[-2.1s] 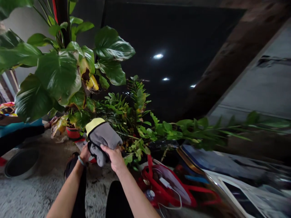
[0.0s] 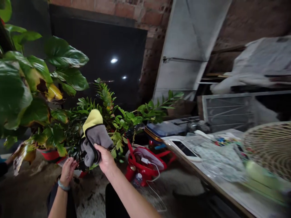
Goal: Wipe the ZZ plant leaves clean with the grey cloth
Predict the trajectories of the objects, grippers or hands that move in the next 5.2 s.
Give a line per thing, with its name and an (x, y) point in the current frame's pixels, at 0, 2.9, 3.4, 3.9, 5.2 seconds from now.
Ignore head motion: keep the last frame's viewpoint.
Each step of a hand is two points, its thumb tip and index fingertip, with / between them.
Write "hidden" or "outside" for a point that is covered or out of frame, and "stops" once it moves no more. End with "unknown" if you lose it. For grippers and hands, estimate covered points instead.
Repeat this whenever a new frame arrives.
grey and yellow cloth: (95, 137) (83, 157) (89, 154) (96, 152) (93, 155)
right hand: (94, 147)/(96, 143) (84, 163)/(86, 156) (90, 161)/(93, 153) (96, 158)/(99, 152) (94, 159)/(97, 153)

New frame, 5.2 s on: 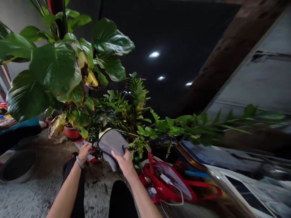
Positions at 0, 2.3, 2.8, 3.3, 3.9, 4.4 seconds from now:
grey and yellow cloth: (112, 146) (96, 136) (97, 141) (107, 141) (134, 128) (134, 131)
right hand: (113, 150)/(117, 146) (96, 142)/(97, 138) (99, 147)/(100, 141) (109, 146)/(111, 141) (127, 135)/(132, 132) (127, 135)/(131, 133)

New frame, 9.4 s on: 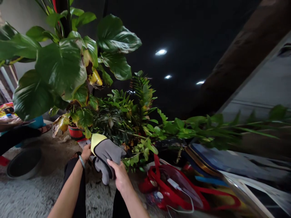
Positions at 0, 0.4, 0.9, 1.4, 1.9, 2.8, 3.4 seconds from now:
grey and yellow cloth: (106, 154) (106, 154) (122, 145) (128, 141) (132, 135) (128, 155) (122, 144)
right hand: (107, 157)/(108, 154) (107, 156)/(107, 153) (121, 150)/(123, 146) (126, 148)/(127, 144) (128, 144)/(131, 141) (130, 154)/(128, 152) (121, 146)/(122, 142)

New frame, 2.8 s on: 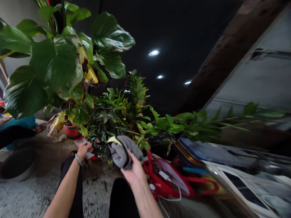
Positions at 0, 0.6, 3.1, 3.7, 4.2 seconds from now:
grey and yellow cloth: (123, 151) (118, 141) (101, 139) (105, 131) (107, 158)
left hand: (94, 144)/(90, 146) (94, 144)/(91, 146) (92, 146)/(90, 147) (93, 151)/(90, 153) (93, 150)/(91, 152)
right hand: (125, 150)/(123, 148) (117, 142)/(117, 139) (103, 143)/(104, 140) (104, 142)/(107, 136) (105, 164)/(109, 161)

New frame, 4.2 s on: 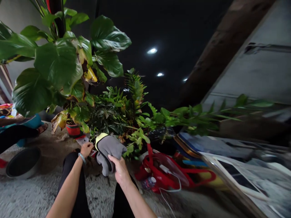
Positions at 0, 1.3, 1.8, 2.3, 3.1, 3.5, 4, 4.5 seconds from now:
grey and yellow cloth: (109, 151) (106, 153) (99, 161) (104, 145) (115, 122) (118, 115) (115, 119) hidden
right hand: (107, 156)/(110, 153) (105, 187)/(99, 172) (124, 157)/(125, 153) (128, 141)/(126, 139) (131, 143)/(129, 141) stops

